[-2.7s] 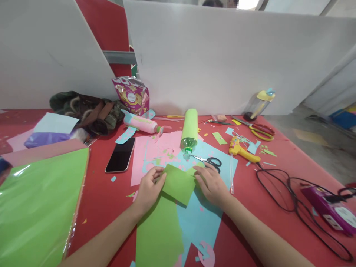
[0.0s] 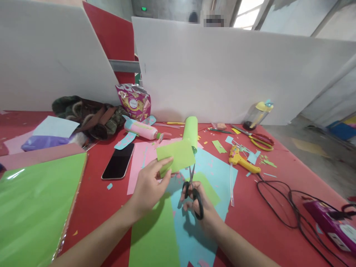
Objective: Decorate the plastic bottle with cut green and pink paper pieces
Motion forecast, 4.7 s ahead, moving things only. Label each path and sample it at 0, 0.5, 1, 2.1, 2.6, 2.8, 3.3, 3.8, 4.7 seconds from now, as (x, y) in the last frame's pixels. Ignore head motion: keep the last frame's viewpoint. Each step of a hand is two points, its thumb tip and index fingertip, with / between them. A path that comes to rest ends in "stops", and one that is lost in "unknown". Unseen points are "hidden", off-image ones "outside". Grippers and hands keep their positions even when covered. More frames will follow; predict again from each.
small green paper piece: (176, 156) (181, 163) (182, 163) (181, 161) (182, 162) (182, 162) (183, 163) (182, 162) (179, 161)
left hand: (170, 170)/(173, 159) (176, 176)/(179, 164) (175, 177)/(179, 166) (173, 174)/(176, 166) (176, 174)/(178, 168) (175, 174)/(177, 167) (174, 174)/(178, 168) (174, 172)/(176, 165) (176, 169)/(172, 161)
right hand: (195, 200)/(190, 191) (193, 197)/(190, 190) (199, 197)/(193, 188) (195, 190)/(197, 190) (198, 189)/(194, 189) (199, 189)/(194, 189) (199, 189)/(195, 189) (195, 188)/(198, 191) (193, 193)/(197, 197)

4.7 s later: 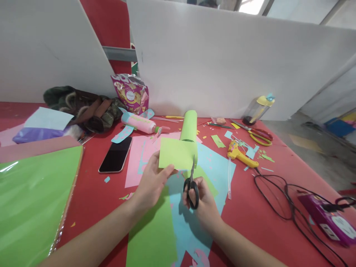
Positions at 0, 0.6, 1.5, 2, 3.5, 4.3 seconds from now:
small green paper piece: (177, 154) (172, 161) (174, 161) (173, 154) (170, 158) (173, 152)
black-handled scissors: (191, 183) (187, 187) (189, 185) (189, 185) (186, 188) (186, 189)
left hand: (174, 163)/(170, 154) (178, 169)/(178, 187) (178, 170)/(173, 185) (173, 166)/(167, 182) (176, 171)/(172, 178) (169, 161)/(162, 172)
right hand: (191, 186)/(195, 190) (190, 192)/(188, 189) (192, 189)/(193, 192) (190, 189)/(196, 193) (188, 195)/(187, 197) (187, 195)/(192, 198)

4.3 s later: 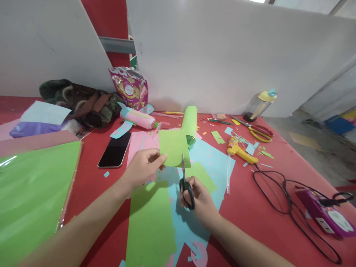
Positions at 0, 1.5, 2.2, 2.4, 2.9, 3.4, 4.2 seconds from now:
small green paper piece: (173, 147) (173, 152) (172, 152) (175, 155) (176, 157) (177, 155) (178, 158)
black-handled scissors: (185, 183) (184, 186) (181, 189) (182, 189) (183, 188) (183, 187) (182, 190)
left hand: (168, 156)/(161, 167) (173, 163)/(167, 172) (174, 160)/(172, 165) (175, 163)/(172, 169) (177, 165)/(171, 173) (172, 160)/(166, 167) (176, 165)/(174, 171)
right hand: (186, 189)/(191, 193) (185, 192)/(191, 194) (183, 195)/(187, 197) (186, 197)/(186, 196) (186, 195)/(189, 196) (184, 193)/(191, 196) (184, 199)/(186, 197)

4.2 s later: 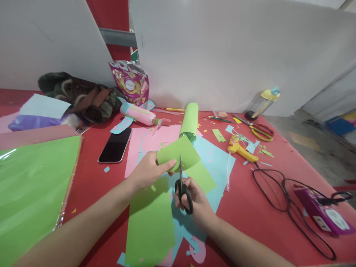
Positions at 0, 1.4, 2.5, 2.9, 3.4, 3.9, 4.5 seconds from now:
small green paper piece: (179, 154) (174, 159) (177, 166) (175, 165) (173, 162) (170, 156) (171, 165)
left hand: (177, 161)/(175, 167) (173, 159)/(166, 167) (176, 169)/(169, 177) (175, 168)/(166, 176) (171, 163)/(161, 172) (167, 155)/(158, 164) (171, 168)/(159, 175)
right hand: (184, 195)/(186, 193) (181, 194)/(187, 195) (185, 194)/(185, 192) (184, 195)/(189, 193) (182, 194)/(183, 196) (190, 191)/(179, 198) (188, 196)/(180, 196)

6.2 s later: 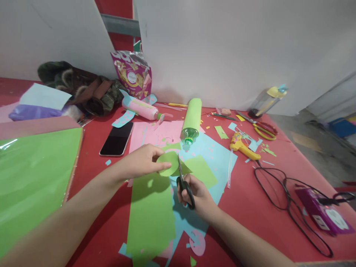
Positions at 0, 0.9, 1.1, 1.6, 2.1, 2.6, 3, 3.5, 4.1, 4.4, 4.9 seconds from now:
small green paper piece: (170, 163) (173, 154) (174, 158) stops
left hand: (171, 166)/(160, 170) (178, 155)/(173, 160) (179, 158)/(174, 163) (178, 161)/(170, 166) (175, 157)/(165, 164) (175, 159)/(167, 165) (175, 159)/(166, 166) (172, 156)/(158, 162) (173, 158)/(167, 165) (173, 158)/(162, 165) (171, 154)/(156, 160)

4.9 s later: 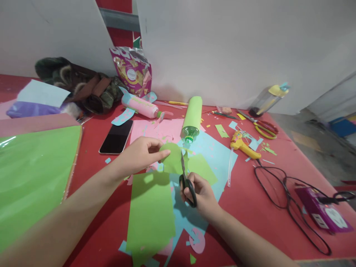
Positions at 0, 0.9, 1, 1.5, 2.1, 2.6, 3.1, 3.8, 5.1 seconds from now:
small green paper piece: (172, 156) (172, 157) (172, 157) (173, 160) (172, 157) (175, 159) (186, 171) (182, 165) (189, 145)
black-handled scissors: (185, 179) (185, 180) (185, 180) (186, 180) (186, 179) (191, 176) (208, 167) (200, 168) (183, 171)
left hand: (171, 152)/(156, 158) (171, 154)/(157, 160) (171, 154)/(158, 161) (172, 156)/(161, 164) (171, 154)/(159, 160) (172, 155)/(165, 164) (180, 174)/(172, 184) (178, 162)/(175, 162) (184, 146)/(183, 148)
right hand: (186, 188)/(194, 190) (186, 188)/(191, 188) (187, 189)/(191, 188) (187, 189)/(190, 189) (187, 189)/(195, 190) (192, 188)/(193, 180) (193, 172)/(206, 171) (188, 174)/(201, 173) (187, 177)/(186, 175)

